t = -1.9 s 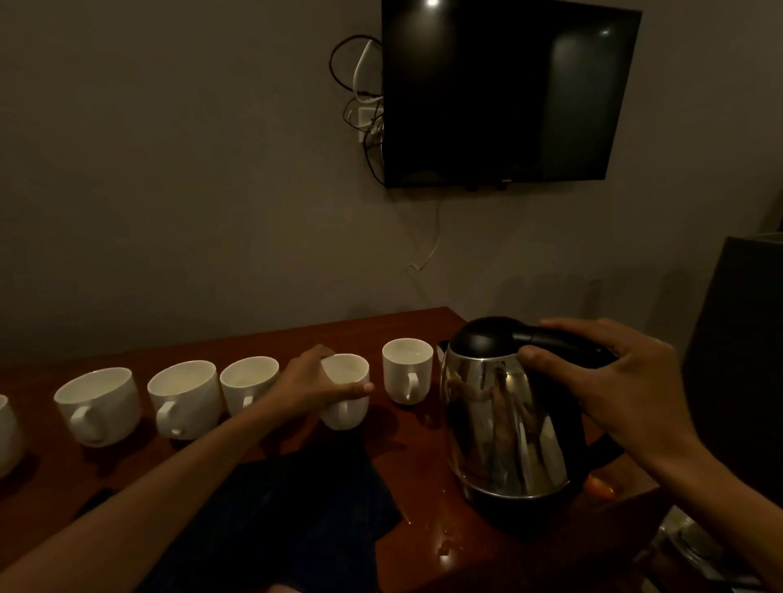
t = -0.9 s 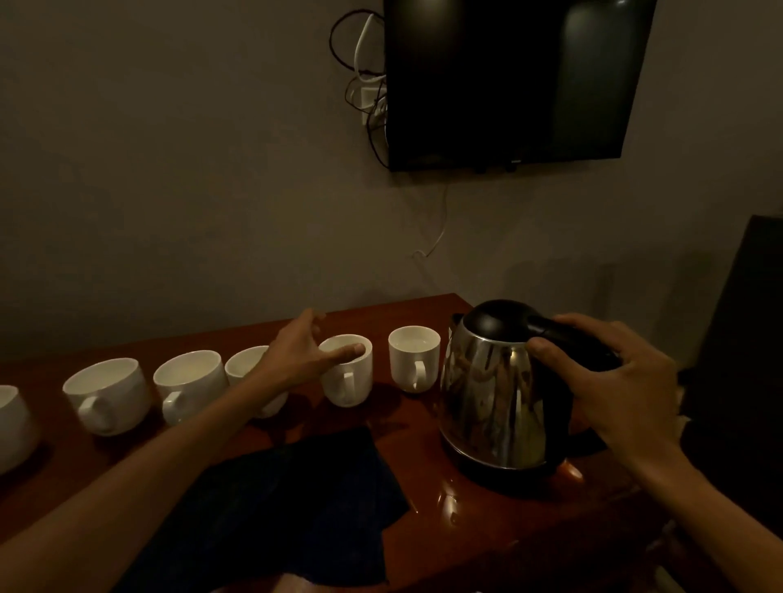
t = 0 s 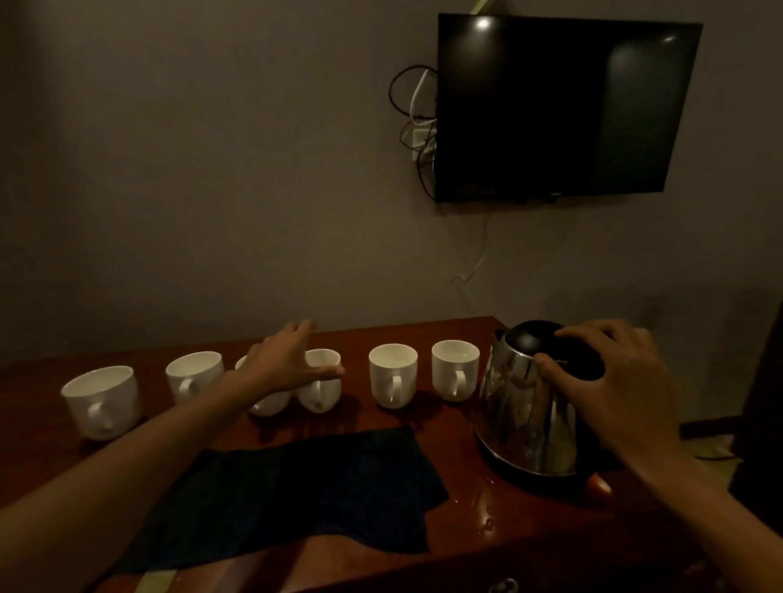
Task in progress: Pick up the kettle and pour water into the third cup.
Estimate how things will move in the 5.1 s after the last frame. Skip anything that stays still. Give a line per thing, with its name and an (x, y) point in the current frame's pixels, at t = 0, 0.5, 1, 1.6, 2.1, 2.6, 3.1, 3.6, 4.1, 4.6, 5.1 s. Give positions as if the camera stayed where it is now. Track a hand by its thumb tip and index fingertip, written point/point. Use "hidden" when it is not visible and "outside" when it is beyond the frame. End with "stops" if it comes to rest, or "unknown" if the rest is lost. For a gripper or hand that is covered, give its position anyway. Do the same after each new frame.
steel kettle with black handle: (536, 403) (533, 403) (535, 406) (537, 402) (536, 405) (533, 404) (540, 405) (540, 404) (541, 402) (566, 422) (571, 441)
white ceramic cup: (319, 381) (319, 381) (321, 383) (340, 396) (341, 397) (345, 396) (400, 385) (456, 382) (459, 380) (457, 405) (445, 428)
left hand: (345, 370)/(316, 324) (353, 379)/(323, 332) (341, 388)/(315, 352) (359, 396)/(330, 362) (362, 392)/(332, 359) (370, 395)/(349, 365) (423, 391)/(401, 349) (473, 385)/(450, 344) (476, 381)/(455, 343) (474, 403)/(455, 364) (461, 429)/(448, 378)
right hand: (538, 366)/(560, 339) (540, 367)/(562, 343) (542, 367)/(565, 342) (539, 369)/(565, 344) (543, 367)/(565, 343) (544, 368)/(569, 340) (565, 371)/(576, 337) (568, 370)/(576, 333) (567, 367)/(579, 336) (589, 367)/(593, 329) (579, 372)/(565, 330)

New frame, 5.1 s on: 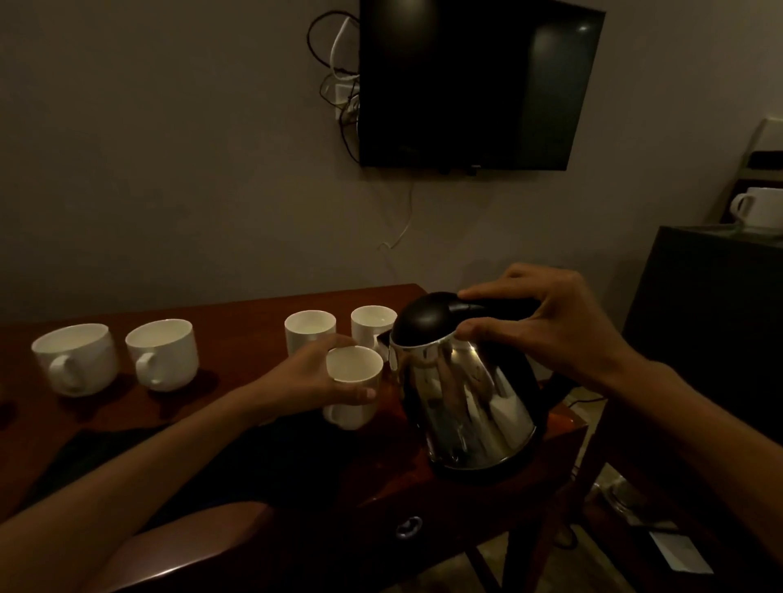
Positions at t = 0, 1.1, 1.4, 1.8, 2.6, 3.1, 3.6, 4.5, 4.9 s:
steel kettle with black handle: (464, 389) (439, 385) (440, 382) (438, 377) stops
white ceramic cup: (352, 386) (333, 404) stops
left hand: (372, 388)/(363, 340) (352, 410)/(349, 359) stops
right hand: (472, 325)/(464, 288) (408, 323)/(391, 297) (406, 322)/(389, 297) (393, 317)/(378, 294) (390, 319)/(375, 296) (388, 317)/(374, 295) (389, 317)/(373, 294) (383, 316)/(369, 294) (382, 314)/(368, 292)

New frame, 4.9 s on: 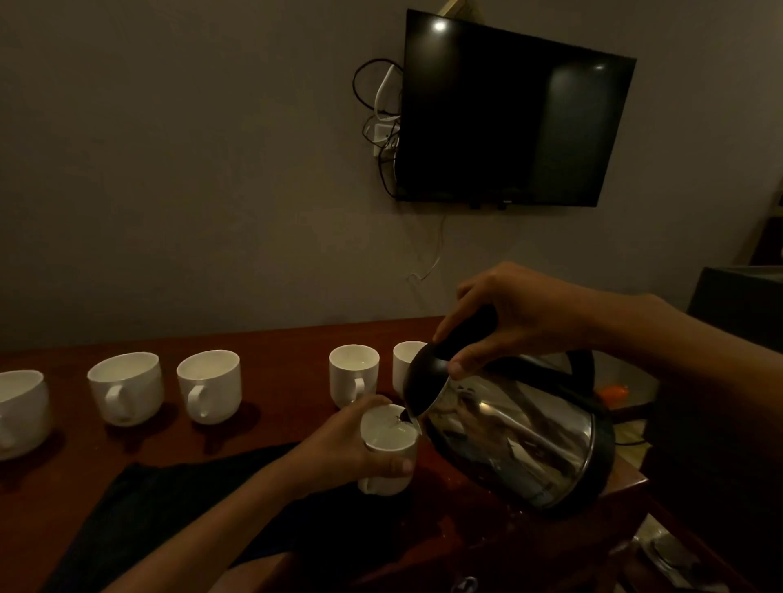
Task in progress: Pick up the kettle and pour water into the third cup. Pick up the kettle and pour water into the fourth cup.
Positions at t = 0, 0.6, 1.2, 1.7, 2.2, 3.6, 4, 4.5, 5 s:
steel kettle with black handle: (508, 425) (509, 433) (499, 432) (484, 425) (483, 421) (472, 421) (437, 412) (375, 419) (356, 418)
white ceramic cup: (388, 449) (388, 450) (380, 431) (311, 395) (291, 383) (285, 378) stops
left hand: (408, 463)/(398, 399) (409, 462)/(400, 401) (408, 441)/(389, 389) (337, 388)/(311, 350) (319, 373)/(279, 344) (287, 357)/(249, 314) (243, 366)/(205, 322) (254, 380)/(214, 333) (251, 376)/(206, 336)
right hand: (452, 362)/(433, 337) (464, 362)/(444, 337) (494, 359)/(472, 327) (491, 361)/(483, 326) (498, 363)/(493, 330) (503, 388)/(508, 354) (468, 369)/(472, 332) (398, 373)/(405, 338) (387, 382)/(385, 340)

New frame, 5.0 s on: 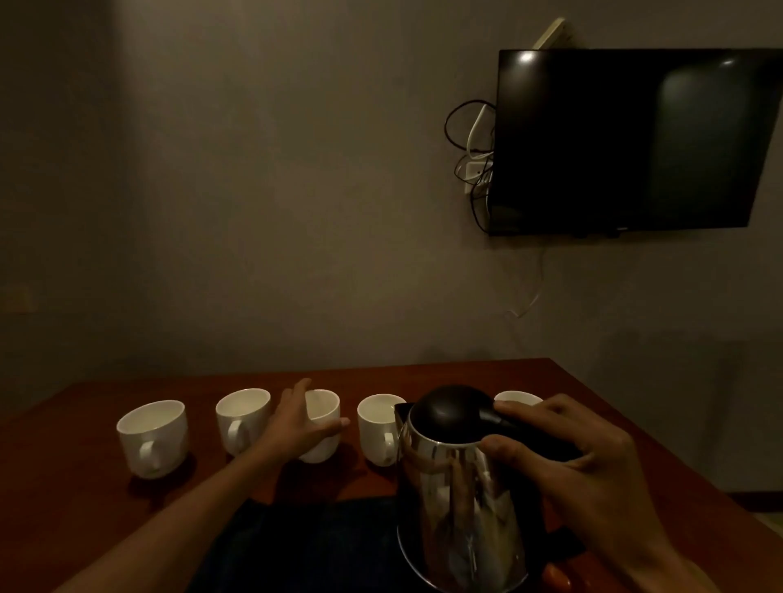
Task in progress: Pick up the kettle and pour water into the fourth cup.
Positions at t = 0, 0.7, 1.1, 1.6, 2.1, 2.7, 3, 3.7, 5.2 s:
steel kettle with black handle: (465, 495) (457, 504) (475, 532) (547, 560) (550, 557) (527, 554) (529, 545) (530, 536) (527, 518)
white ceramic cup: (316, 425) (309, 444) (338, 494) (405, 525) (405, 539) (377, 542) (377, 542) (374, 544) (377, 536)
left hand: (349, 420)/(309, 376) (343, 441)/(312, 380) (370, 492)/(356, 406) (440, 526)/(424, 425) (446, 540)/(431, 445) (411, 544)/(405, 432) (416, 545)/(401, 430) (416, 547)/(406, 454) (413, 551)/(405, 455)
right hand: (501, 457)/(495, 403) (482, 454)/(489, 410) (498, 467)/(495, 414) (559, 475)/(536, 418) (532, 461)/(510, 414) (507, 454)/(482, 416) (495, 449)/(472, 415) (475, 439)/(455, 408) (444, 427)/(430, 405)

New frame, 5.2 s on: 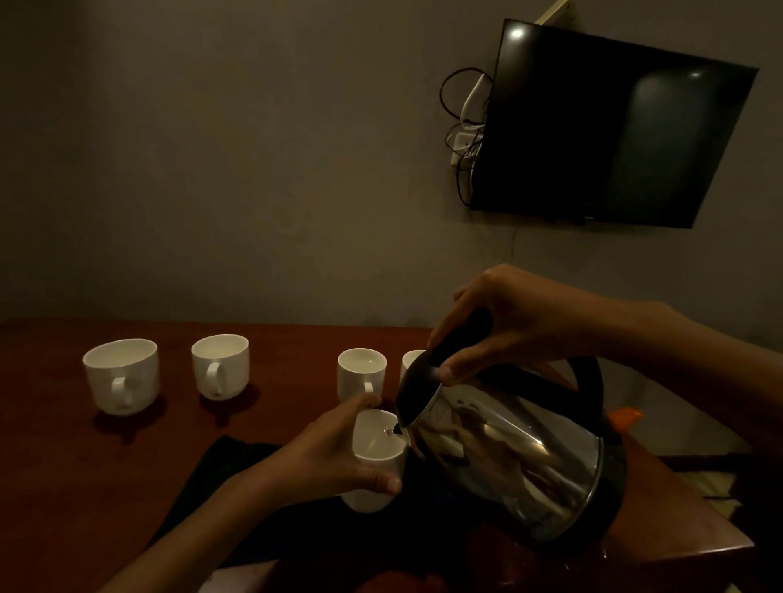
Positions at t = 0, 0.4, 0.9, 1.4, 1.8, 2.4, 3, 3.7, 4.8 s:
steel kettle with black handle: (509, 445) (509, 445) (509, 441) (507, 436) (505, 435) (505, 434) (512, 458) (465, 431) (434, 432)
white ceramic cup: (373, 460) (373, 463) (374, 465) (373, 464) (372, 465) (373, 464) (376, 466) (338, 422) (299, 374)
left hand: (396, 478)/(392, 398) (402, 482)/(397, 396) (399, 481)/(394, 397) (397, 481)/(394, 394) (400, 482)/(393, 396) (402, 481)/(395, 396) (400, 476)/(386, 393) (364, 425)/(343, 362) (327, 369)/(274, 335)
right hand: (442, 368)/(427, 350) (436, 367)/(424, 350) (435, 361)/(421, 345) (426, 358)/(414, 344) (424, 359)/(411, 345) (421, 356)/(409, 342) (466, 374)/(447, 347) (466, 359)/(455, 325) (449, 374)/(444, 337)

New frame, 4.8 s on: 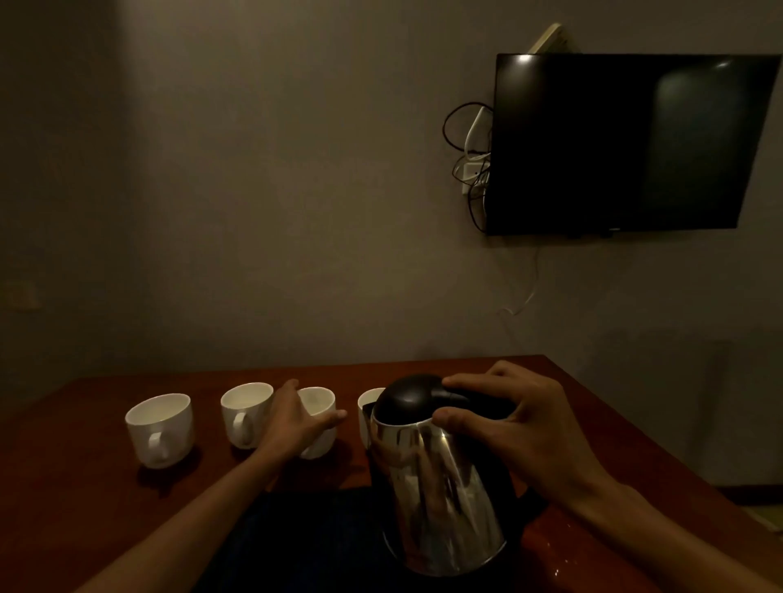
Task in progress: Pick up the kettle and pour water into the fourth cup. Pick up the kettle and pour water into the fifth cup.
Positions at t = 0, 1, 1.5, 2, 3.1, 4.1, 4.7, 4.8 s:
steel kettle with black handle: (440, 482) (398, 473) (366, 473) (369, 479) (536, 531) (594, 545) (590, 527) (588, 525)
white ceramic cup: (247, 415) (247, 415) (247, 413) (236, 425) (381, 472) (448, 521) stops
left hand: (346, 412)/(295, 380) (281, 404)/(246, 357) (278, 407)/(242, 371) (267, 417)/(233, 374) (398, 472)/(381, 371) (451, 536)/(449, 421) stops
right hand: (450, 419)/(446, 378) (398, 407)/(403, 369) (374, 411)/(377, 371) (372, 418)/(376, 376) (536, 440)/(511, 377) (557, 447)/(526, 408) (525, 425)/(503, 398) (520, 425)/(499, 397)

